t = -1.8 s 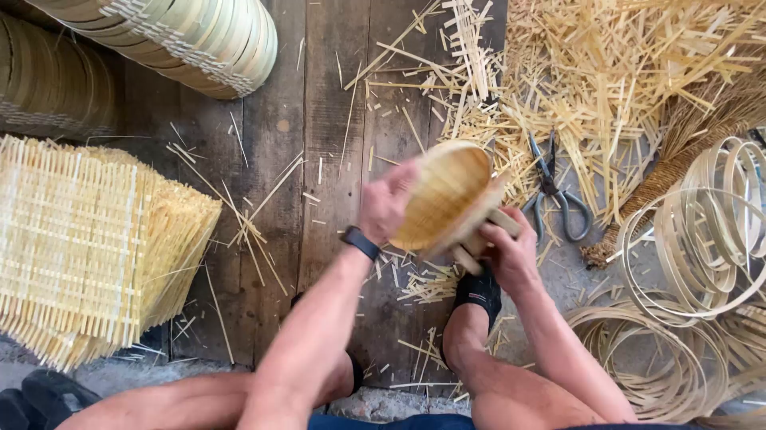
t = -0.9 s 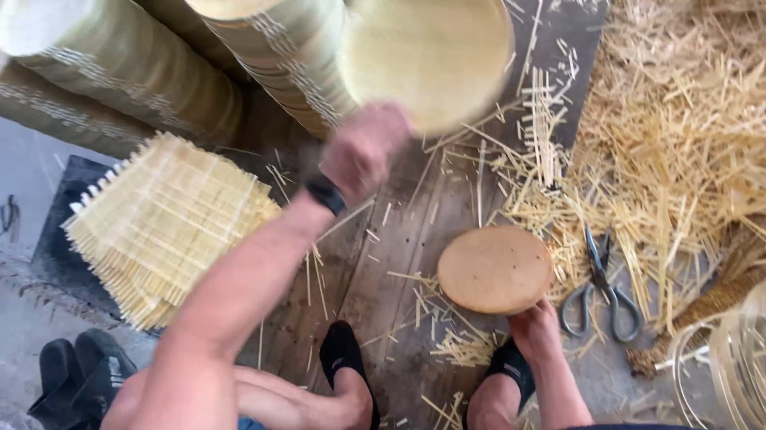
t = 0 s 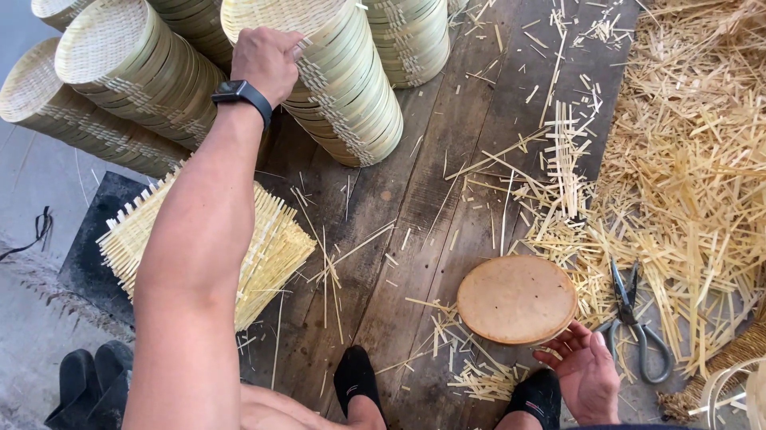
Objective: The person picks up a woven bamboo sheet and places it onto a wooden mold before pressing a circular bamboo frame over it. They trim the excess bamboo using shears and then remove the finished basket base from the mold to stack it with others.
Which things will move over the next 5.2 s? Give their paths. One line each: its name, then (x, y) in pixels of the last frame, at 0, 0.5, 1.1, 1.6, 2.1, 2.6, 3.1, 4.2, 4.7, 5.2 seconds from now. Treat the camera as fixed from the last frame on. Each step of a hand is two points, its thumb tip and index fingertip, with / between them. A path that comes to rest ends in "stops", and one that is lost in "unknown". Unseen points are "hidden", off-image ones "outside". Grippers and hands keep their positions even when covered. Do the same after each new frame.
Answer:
round woven bamboo basket base: (288, 11) (285, 16) (289, 34) hidden hidden hidden hidden hidden hidden hidden
round wooden mold: (517, 299) (517, 296) (514, 277) hidden hidden hidden hidden hidden hidden hidden
woven bamboo sheet: (141, 233) (141, 233) (185, 212) (516, 290) (510, 281) (494, 284) stops
thin bamboo ring: hidden hidden hidden hidden hidden hidden outside (535, 334) (528, 313) (487, 293)
left hand: (286, 45)/(304, 34) (296, 67)/(284, 33) (228, 237)/(230, 235) (486, 343)/(503, 314) (452, 268)/(447, 262) (441, 272)/(431, 255) (490, 246)/(475, 222) (505, 260)/(495, 277) (473, 244)/(475, 258) (439, 269)/(436, 263)
right hand: (598, 333)/(564, 319) (565, 313)/(555, 302) (572, 336)/(567, 323) (559, 313)/(562, 302) (556, 305)/(566, 300) (646, 339)/(664, 335) outside (625, 316)/(620, 353) (611, 335)/(608, 325) (544, 308)/(553, 297)

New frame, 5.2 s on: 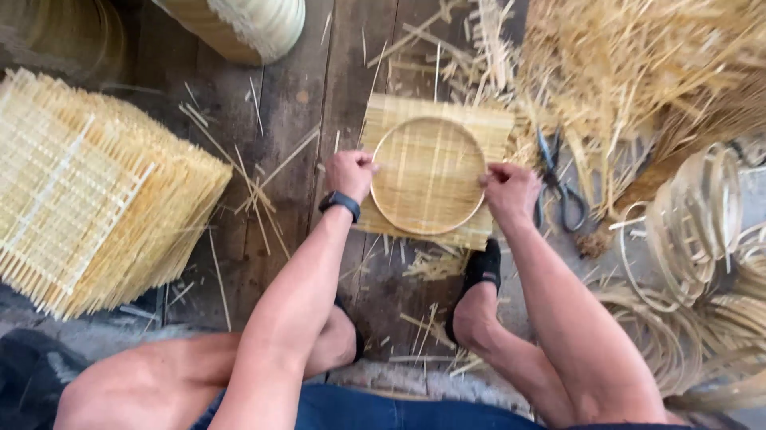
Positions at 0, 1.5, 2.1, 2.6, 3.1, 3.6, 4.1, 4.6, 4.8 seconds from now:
round wooden mold: hidden hidden hidden hidden (430, 195) (445, 173) (452, 183) (460, 188) (462, 191)
woven bamboo sheet: (431, 173) (436, 164) (428, 171) (428, 177) (438, 238) (493, 180) (489, 202) (478, 229) (471, 235)
metal shears: (553, 182) (553, 182) (553, 182) (553, 182) (548, 203) (548, 212) (506, 186) (520, 188) (510, 185)
left hand: (376, 163)/(372, 157) (406, 140)/(402, 124) (432, 115)/(432, 122) (437, 125)/(430, 116) (401, 216)/(405, 200) (457, 196)/(443, 137) (469, 214)/(469, 155) (457, 223)/(484, 174) (459, 222)/(486, 177)
right hand: (485, 177)/(492, 164) (434, 201)/(448, 163) (446, 139)/(441, 119) (495, 115)/(490, 110) (548, 226)/(564, 215) (535, 236)/(541, 230) (520, 206)/(543, 197) (534, 198)/(553, 193) (529, 196)/(546, 196)

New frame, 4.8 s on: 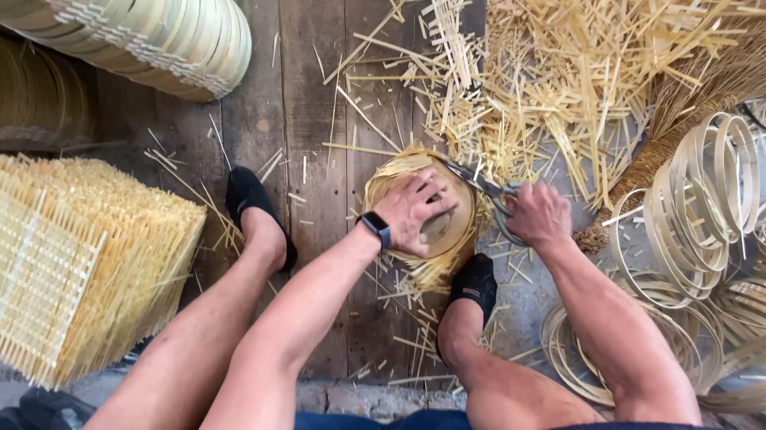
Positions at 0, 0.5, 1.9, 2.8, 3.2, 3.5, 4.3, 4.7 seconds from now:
round wooden mold: (431, 210) (421, 209) (418, 201) (423, 206) (417, 210) (422, 212) (421, 213) (431, 223)
woven bamboo sheet: (443, 257) (377, 202) (367, 188) (448, 250) (461, 232) (466, 233) (463, 243) (465, 246)
metal shears: (491, 191) (496, 197) (484, 182) (487, 184) (486, 186) (489, 186) (486, 188) (552, 171)
left hand: (432, 242)/(453, 193) (453, 218)/(429, 173) (441, 221)/(399, 168) (418, 245)/(441, 178) (447, 230)/(437, 186) (441, 244)/(450, 202) (434, 251)/(436, 244) (448, 188)/(449, 175)
right hand: (509, 203)/(528, 201) (515, 207)/(529, 198) (495, 202)/(527, 178) (507, 190)/(521, 184) (509, 193)/(526, 189) (499, 200)/(524, 187) (502, 204)/(526, 190) (535, 198)/(577, 189)

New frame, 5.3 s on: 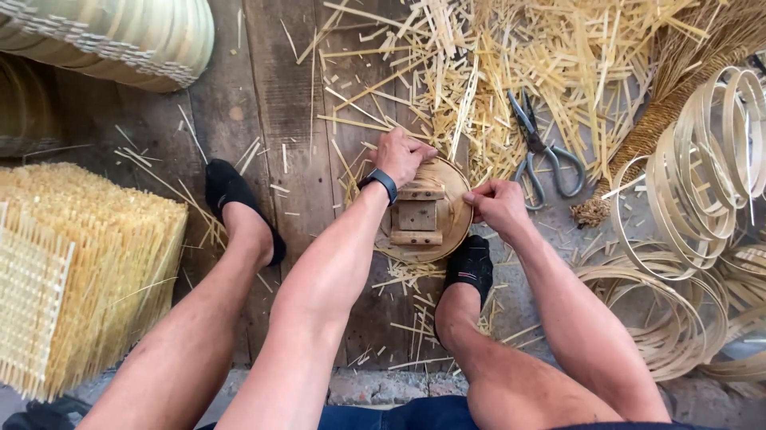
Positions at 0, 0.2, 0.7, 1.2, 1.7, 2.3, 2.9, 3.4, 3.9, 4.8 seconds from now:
round wooden mold: (418, 213) (412, 217) (410, 209) (400, 196) (427, 201) (509, 192) (418, 204) (418, 196) stops
woven bamboo sheet: (452, 241) (446, 249) (439, 252) (428, 241) (414, 178) (351, 182) outside outside outside outside
left hand: (430, 145)/(418, 146) (388, 156)/(386, 155) (361, 188)/(358, 184) (373, 225)/(375, 217) (390, 197)/(393, 172) (392, 206)/(374, 180) (57, 8)/outside outside outside outside
right hand: (465, 194)/(471, 197) (465, 215)/(475, 209) (467, 214)/(466, 210) (441, 227)/(441, 226) (428, 213)/(455, 184) (530, 209)/(535, 180) (467, 198)/(451, 186) (503, 192)/(471, 191) (466, 199)/(461, 195) (467, 198)/(456, 202)

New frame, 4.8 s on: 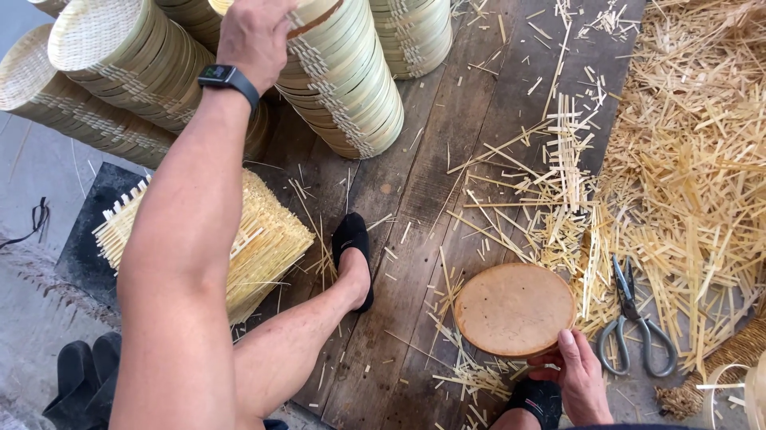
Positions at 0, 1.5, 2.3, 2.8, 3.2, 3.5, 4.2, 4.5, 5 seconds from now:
round wooden mold: (515, 309) (509, 273) hidden hidden hidden hidden hidden hidden hidden
woven bamboo sheet: (122, 227) (179, 225) (524, 285) (515, 281) stops
thin bamboo ring: hidden hidden hidden hidden hidden outside (554, 394) (554, 384) (525, 344)
left hand: (284, 20)/(297, 4) (207, 275)/(194, 252) (475, 323)/(478, 293) (456, 268)/(450, 253) (439, 248)/(417, 226) (477, 236)/(463, 212) (531, 268)/(532, 304) (548, 267)/(536, 313) (507, 263)/(498, 280)
right hand: (566, 332)/(549, 332) (540, 339)/(529, 331) (558, 309)/(563, 300) (582, 316)/(605, 311) outside outside (557, 312)/(563, 304) (560, 310)/(566, 297) (615, 323)/(604, 351)

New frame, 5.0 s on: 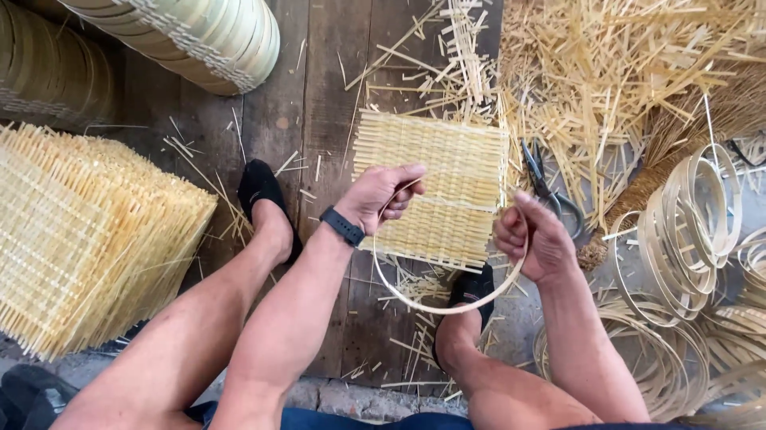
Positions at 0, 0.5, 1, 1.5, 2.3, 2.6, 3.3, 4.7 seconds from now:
metal shears: (545, 193) (545, 193) (545, 193) (545, 193) (545, 193) (545, 193) (545, 193) (533, 209)
woven bamboo sheet: (431, 189) (431, 189) (431, 189) (431, 189) (431, 189) (451, 171) (436, 185) (478, 210)
thin bamboo ring: (450, 241) (441, 203) (424, 189) (428, 181) (431, 186) (440, 183) (435, 187) hidden
left hand: (415, 166)/(410, 186) (378, 143)/(376, 158) (372, 177)/(370, 157) (374, 171)/(368, 167) (382, 165)/(375, 154) (437, 127)/(443, 117) (434, 128)/(428, 136) (437, 233)/(429, 166)
right hand: (527, 195)/(521, 225) (518, 197)/(511, 193) (481, 183)/(489, 178) (485, 179)/(493, 175) (466, 192)/(480, 172) (397, 227)/(399, 182) (461, 134)/(462, 155) (509, 235)/(517, 239)

